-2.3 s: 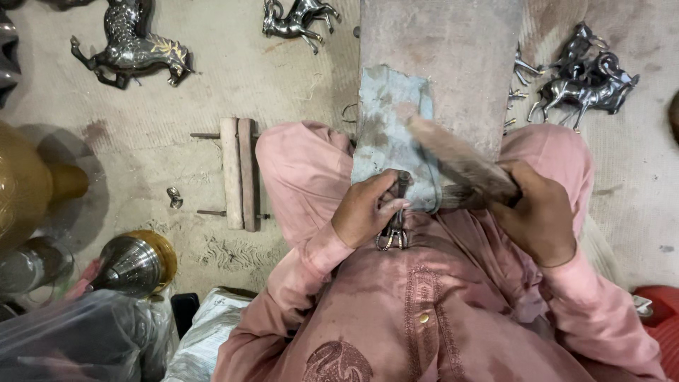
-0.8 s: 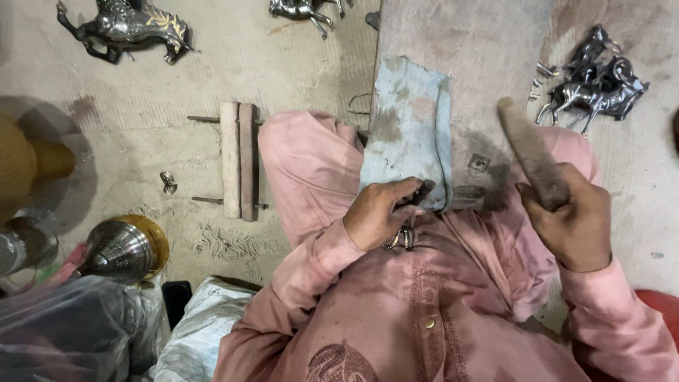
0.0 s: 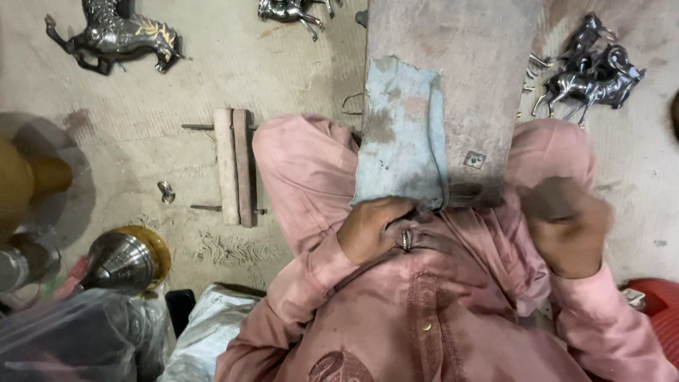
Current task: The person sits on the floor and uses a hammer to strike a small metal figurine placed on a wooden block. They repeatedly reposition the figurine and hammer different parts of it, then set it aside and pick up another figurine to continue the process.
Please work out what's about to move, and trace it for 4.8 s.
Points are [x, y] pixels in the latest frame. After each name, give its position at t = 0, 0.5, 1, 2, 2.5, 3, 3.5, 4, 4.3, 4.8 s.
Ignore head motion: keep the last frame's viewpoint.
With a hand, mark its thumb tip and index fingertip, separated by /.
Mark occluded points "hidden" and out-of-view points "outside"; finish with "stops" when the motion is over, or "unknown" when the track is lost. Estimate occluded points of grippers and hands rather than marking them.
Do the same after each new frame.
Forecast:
wooden stick mallet: [554, 199] [551, 164] [493, 191] [508, 190] [516, 185] [506, 188] [530, 192] [547, 191] [538, 192] [523, 192]
small metal chisel: [412, 214] [409, 189] [406, 198] [411, 196] [416, 194] [414, 195] [417, 195] [417, 198] [416, 199] [413, 203]
left hand: [411, 225]/[414, 206] [411, 209]/[413, 183] [409, 209]/[409, 187] [409, 207]/[413, 185] [409, 210]/[411, 187] [410, 210]/[410, 187] [412, 213]/[411, 191] [413, 215]/[413, 193] [410, 216]/[409, 194] [413, 222]/[408, 202]
right hand: [523, 199]/[533, 188] [518, 199]/[534, 188] [520, 206]/[508, 176] [535, 208]/[520, 177] [531, 200]/[536, 166] [536, 205]/[533, 174] [533, 200]/[531, 177] [535, 201]/[537, 177] [531, 197]/[539, 178] [533, 203]/[539, 195]

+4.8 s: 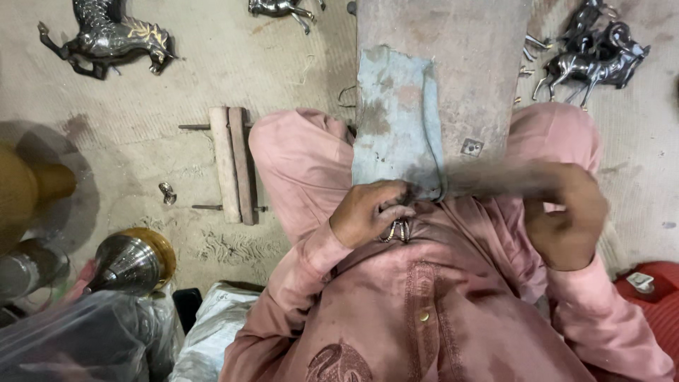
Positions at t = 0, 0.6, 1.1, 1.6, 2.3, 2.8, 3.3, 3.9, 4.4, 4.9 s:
wooden stick mallet: [520, 178] [519, 193] [578, 157] [543, 167] [556, 161] [623, 156] [538, 177] [624, 179] [521, 175] [445, 143]
small metal chisel: [410, 194] [399, 195] [406, 186] [410, 185] [405, 187] [404, 187] [403, 190] [406, 199] [382, 197] hidden
left hand: [411, 213]/[405, 194] [406, 206]/[403, 193] [411, 199]/[412, 174] [410, 201]/[414, 176] [411, 203]/[410, 180] [410, 202]/[410, 180] [410, 209]/[408, 184] [410, 216]/[409, 195] [395, 209]/[390, 190] [407, 237]/[380, 215]
right hand: [531, 189]/[536, 181] [548, 199]/[547, 180] [546, 183]/[565, 154] [539, 182]/[544, 159] [537, 179]/[536, 161] [551, 165]/[564, 153] [551, 168]/[563, 151] [558, 184]/[567, 180] [550, 189]/[544, 166] [457, 169]/[464, 137]

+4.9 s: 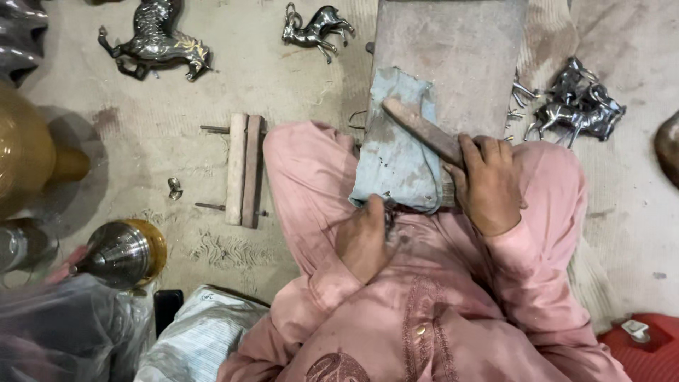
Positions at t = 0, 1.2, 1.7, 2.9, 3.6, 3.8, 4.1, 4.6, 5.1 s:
wooden stick mallet: [443, 144] [457, 157] [457, 157] [457, 157] [455, 140] [475, 145] [465, 172] [472, 164] [467, 178]
small metal chisel: hidden [313, 188] [290, 242] [370, 239] [390, 193] [395, 191] [401, 192] stops
horned metal animal figurine: [388, 223] [376, 234] [375, 214] [398, 255] [397, 243] stops
left hand: [402, 232]/[378, 206] [349, 206]/[331, 188] [339, 239]/[310, 234] [388, 254]/[385, 248] [400, 216]/[400, 190] [403, 214]/[403, 190] [406, 214]/[409, 194] stops
right hand: [453, 169]/[460, 136] [402, 246]/[395, 226] [410, 260]/[415, 209] [393, 260]/[381, 230] [467, 167]/[475, 144] [473, 183]/[476, 152] [487, 196]/[469, 157] [488, 186]/[470, 150] [488, 192]/[475, 170]

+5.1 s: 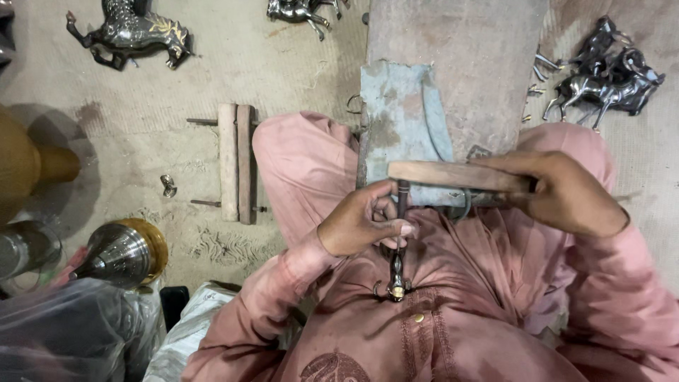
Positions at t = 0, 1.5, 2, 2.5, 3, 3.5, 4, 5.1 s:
wooden stick mallet: [477, 177] [475, 181] [475, 183] [484, 183] [485, 183] [488, 179] [496, 162] [493, 192]
small metal chisel: [402, 203] [401, 206] [399, 212] [399, 218] [396, 221] [396, 222] [396, 227] [401, 232]
horned metal animal figurine: [397, 261] [395, 264] [395, 267] [397, 269] [396, 271] stops
left hand: [407, 228]/[410, 203] [408, 235]/[409, 218] [407, 238]/[410, 217] [406, 242]/[409, 219] [406, 246]/[403, 224] [407, 253]/[402, 231] [407, 256]/[408, 231] [410, 264]/[403, 240]
right hand: [502, 193]/[487, 169] [507, 196]/[494, 164] [505, 197]/[490, 170] [515, 195]/[491, 163] [510, 192]/[490, 160] [509, 187]/[496, 156] [513, 192]/[497, 163] [520, 198]/[510, 167]

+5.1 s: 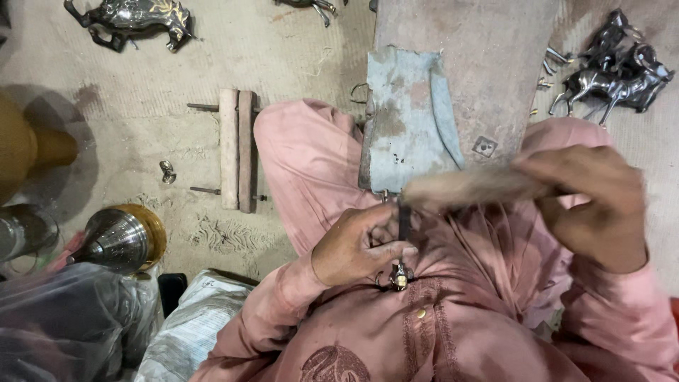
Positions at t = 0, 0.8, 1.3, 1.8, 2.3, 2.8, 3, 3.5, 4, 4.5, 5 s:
wooden stick mallet: [499, 185] [448, 142] [458, 153] [458, 153] [458, 153] [458, 153] [458, 153] [458, 153] [458, 153] [458, 153] [467, 138]
small metal chisel: [404, 223] [377, 228] [331, 203] [339, 174] [348, 157] [377, 175] [375, 215] [433, 334] [398, 346] [376, 235] [409, 247]
horned metal animal figurine: [399, 265] [394, 274] [391, 277] [394, 257] [401, 246] [421, 250] [434, 259] [428, 257] [417, 246] [420, 239] [419, 247]
left hand: [413, 254]/[407, 230] [379, 231]/[397, 229] [319, 201]/[346, 204] [327, 171]/[350, 173] [340, 155]/[359, 155] [372, 173]/[390, 166] [369, 222]/[388, 218] [430, 352]/[445, 333] [390, 352]/[407, 344] [389, 245]/[394, 241] [418, 263]/[423, 241]
right hand: [528, 190]/[519, 158] [441, 208]/[450, 175] [391, 307]/[407, 255] [399, 307]/[424, 230] [484, 245]/[405, 226] [465, 278]/[416, 227] [461, 294]/[420, 230] [404, 218]/[410, 220] [407, 205]/[409, 208] [429, 195]/[422, 188] [482, 177]/[500, 149]

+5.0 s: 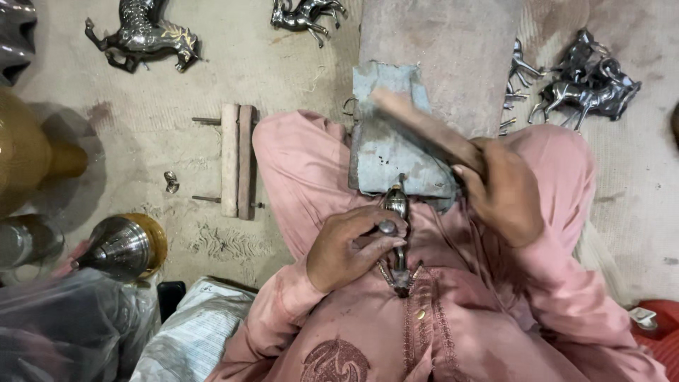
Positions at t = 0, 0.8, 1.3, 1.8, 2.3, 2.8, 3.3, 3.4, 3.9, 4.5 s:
wooden stick mallet: [446, 138] [492, 222] [501, 200] [499, 201] [494, 222] [569, 190] [511, 209] [527, 186] [401, 210] [455, 155]
small metal chisel: [388, 228] [394, 232] [397, 234] [399, 234] [400, 232] [401, 230] [373, 220] [362, 212] [322, 177] [368, 194]
horned metal animal figurine: [397, 228] [395, 222] [395, 230] [394, 227] [394, 221] [395, 222] [384, 233] [379, 236] [372, 215] [405, 193]
left hand: [397, 243]/[400, 222] [391, 251]/[399, 232] [397, 249]/[404, 226] [397, 248]/[406, 216] [390, 247]/[402, 222] [398, 251]/[401, 221] [385, 233]/[389, 219] [364, 225]/[374, 210] [346, 195]/[338, 175] [394, 194]/[388, 187]
right hand: [456, 169]/[470, 143] [512, 210]/[488, 177] [523, 216]/[502, 176] [530, 208]/[517, 174] [536, 214]/[509, 177] [527, 194]/[527, 179] [540, 205]/[517, 167] [536, 207]/[520, 161] [399, 233]/[394, 190] [414, 204]/[416, 183]

